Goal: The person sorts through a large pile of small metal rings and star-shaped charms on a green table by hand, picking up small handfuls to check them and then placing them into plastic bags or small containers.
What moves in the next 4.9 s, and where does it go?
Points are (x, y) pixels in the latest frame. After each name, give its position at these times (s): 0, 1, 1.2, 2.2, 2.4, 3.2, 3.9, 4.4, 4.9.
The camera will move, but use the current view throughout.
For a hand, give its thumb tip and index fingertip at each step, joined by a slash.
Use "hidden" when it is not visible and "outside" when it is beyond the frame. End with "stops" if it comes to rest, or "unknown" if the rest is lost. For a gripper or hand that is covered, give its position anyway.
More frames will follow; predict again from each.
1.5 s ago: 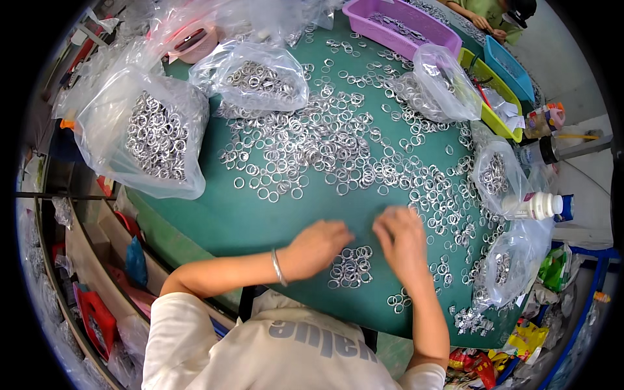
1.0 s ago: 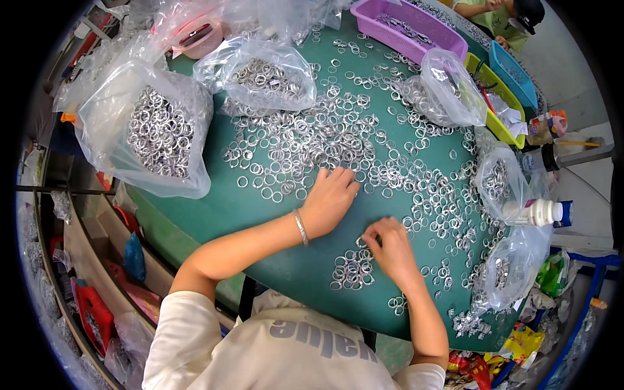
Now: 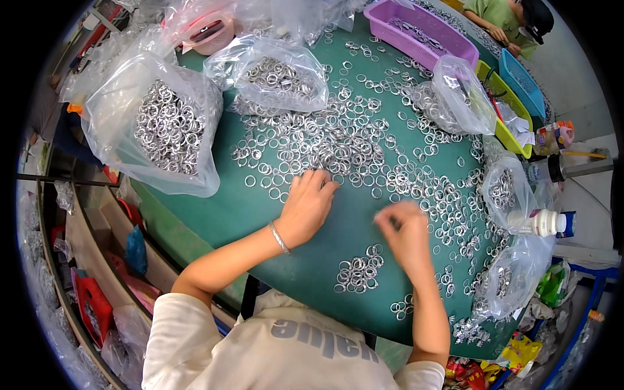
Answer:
silver metal ring: hidden hidden hidden (415, 271) (415, 271) (430, 305) stops
left hand: (331, 199)/(339, 186) (330, 199)/(337, 190) (350, 187)/(357, 176) (375, 207)/(379, 202) (388, 243)/(395, 237) (400, 269)/(420, 261) (424, 234)/(435, 227) (370, 258)/(382, 248) (435, 233)/(444, 221)
right hand: (377, 219)/(381, 216) (403, 183)/(406, 179) (383, 177)/(388, 171) (411, 285)/(417, 278) (415, 275)/(420, 266) (451, 255)/(459, 247) (445, 244)/(451, 244) (397, 270)/(404, 265) (403, 278)/(408, 276)

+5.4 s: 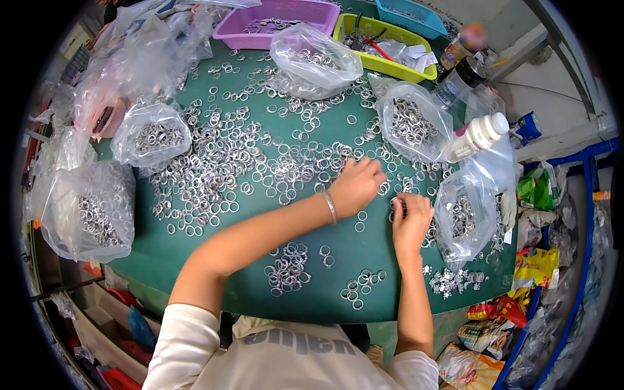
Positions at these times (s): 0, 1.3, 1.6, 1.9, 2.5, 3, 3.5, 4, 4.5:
silver metal ring: hidden hidden hidden hidden hidden (347, 200) (349, 226) hidden hidden
left hand: (371, 189)/(377, 185) (334, 220)/(342, 211) (357, 185)/(362, 175) (346, 182)/(352, 175) (334, 222)/(339, 216) (337, 206)/(344, 198) (359, 180)/(360, 176) (342, 240)/(352, 232) (329, 194)/(333, 186)
right hand: (396, 200)/(398, 198) (357, 234)/(360, 233) (373, 187)/(377, 187) (350, 244)/(354, 241) (380, 184)/(379, 173) (351, 247)/(352, 245) (375, 182)/(378, 178) (365, 225)/(367, 217) (343, 188)/(345, 177)

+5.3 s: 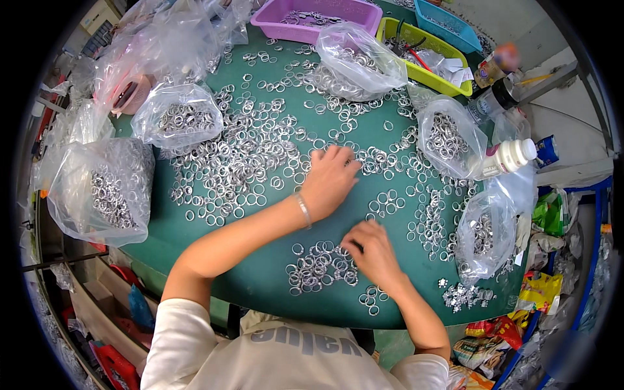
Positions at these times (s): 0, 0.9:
right hand: (352, 236)/(354, 234) (380, 183)/(381, 177)

